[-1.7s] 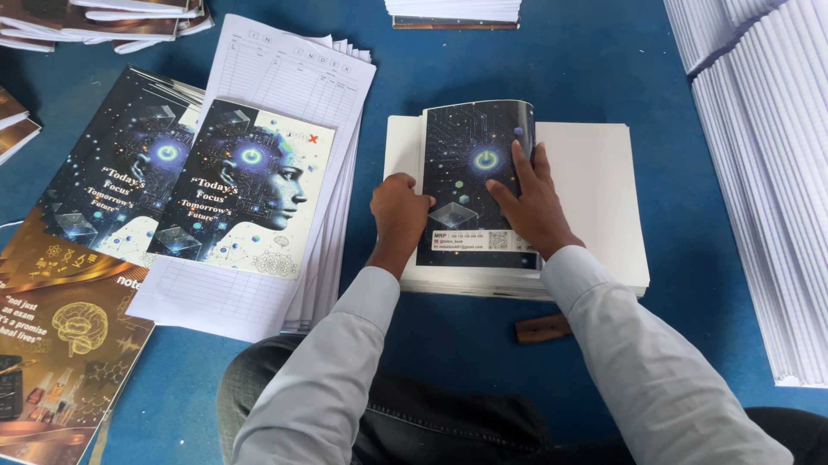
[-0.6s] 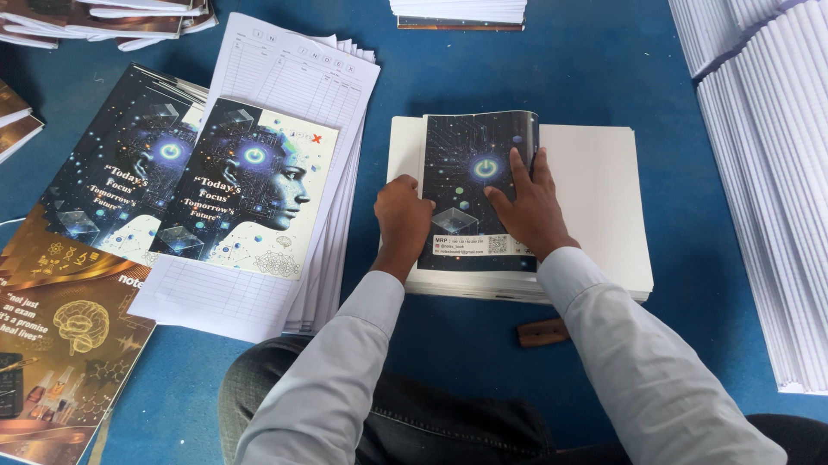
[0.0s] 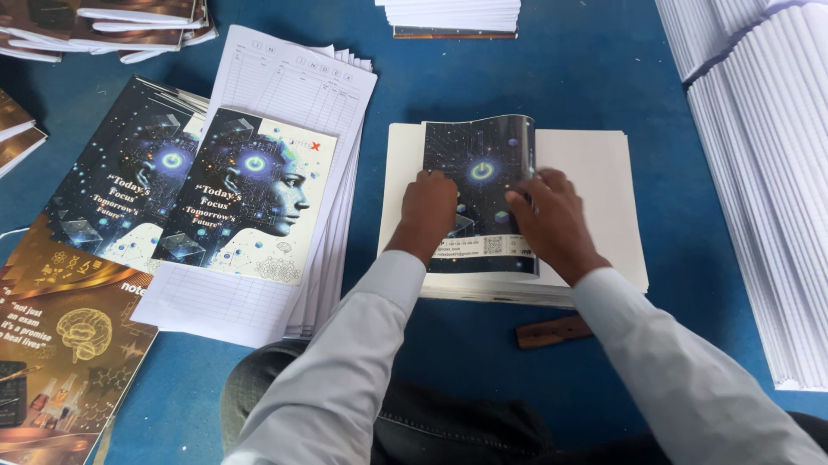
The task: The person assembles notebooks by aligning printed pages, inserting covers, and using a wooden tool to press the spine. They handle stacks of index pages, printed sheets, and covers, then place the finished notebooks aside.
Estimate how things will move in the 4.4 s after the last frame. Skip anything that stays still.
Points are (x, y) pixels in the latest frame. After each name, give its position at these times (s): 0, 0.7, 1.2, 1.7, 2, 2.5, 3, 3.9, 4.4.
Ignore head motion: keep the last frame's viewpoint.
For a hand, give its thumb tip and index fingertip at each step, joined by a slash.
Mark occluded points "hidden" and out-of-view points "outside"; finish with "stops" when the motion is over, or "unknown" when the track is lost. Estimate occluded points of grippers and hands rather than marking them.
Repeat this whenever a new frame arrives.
brown wooden pressing tool: (555, 332) (555, 334) (554, 335) (522, 249) (525, 250) (541, 178) (545, 125) (530, 226) (531, 272)
left hand: (448, 215)/(447, 199) (470, 240)/(479, 177) (468, 238)/(482, 180) (470, 238)/(481, 183) (466, 252)/(480, 181) (469, 255)/(483, 178) (470, 255)/(482, 179) (468, 255)/(481, 183) (463, 257)/(475, 184)
right hand: (512, 194)/(522, 188) (563, 325)/(557, 315) (566, 331)/(565, 329) (530, 252)/(518, 230) (529, 258)/(520, 232) (544, 186)/(540, 164) (545, 136)/(552, 112) (536, 239)/(526, 216) (536, 284)/(522, 261)

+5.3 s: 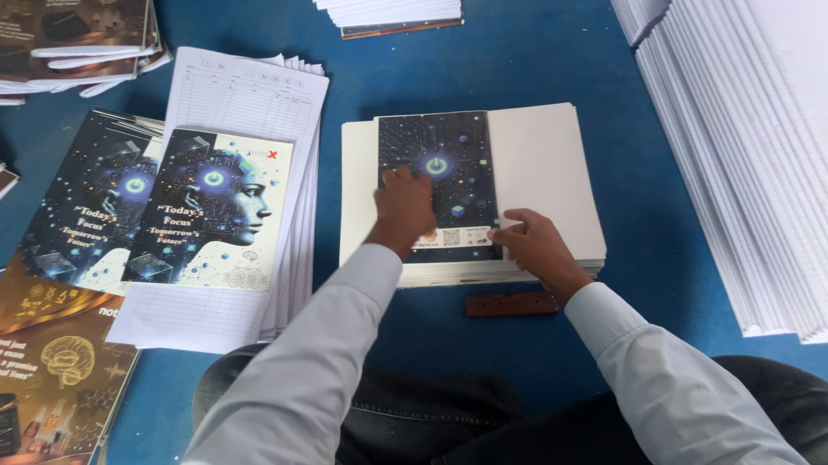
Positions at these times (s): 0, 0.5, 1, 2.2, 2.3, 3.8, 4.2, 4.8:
dark blue printed notebook cover: (439, 187) (429, 171) (383, 109) (211, 202) (212, 202) (275, 197) stops
printed cover sheet with white inside: (511, 185) (511, 185) (511, 185) (511, 185) (511, 185) (460, 178) (460, 176) (474, 172)
left hand: (430, 228)/(424, 182) (491, 184)/(456, 174) (375, 128)/(371, 123) (167, 236)/(147, 203) (167, 231)/(149, 201) (367, 213)/(339, 193) (347, 202)/(337, 194) (387, 202)/(381, 192)
right hand: (493, 235)/(509, 216) (487, 210)/(474, 207) (501, 198)/(490, 219) (555, 205)/(589, 187) (562, 206)/(606, 191) (596, 179)/(610, 170) (606, 179)/(611, 176) (608, 138)/(582, 132)

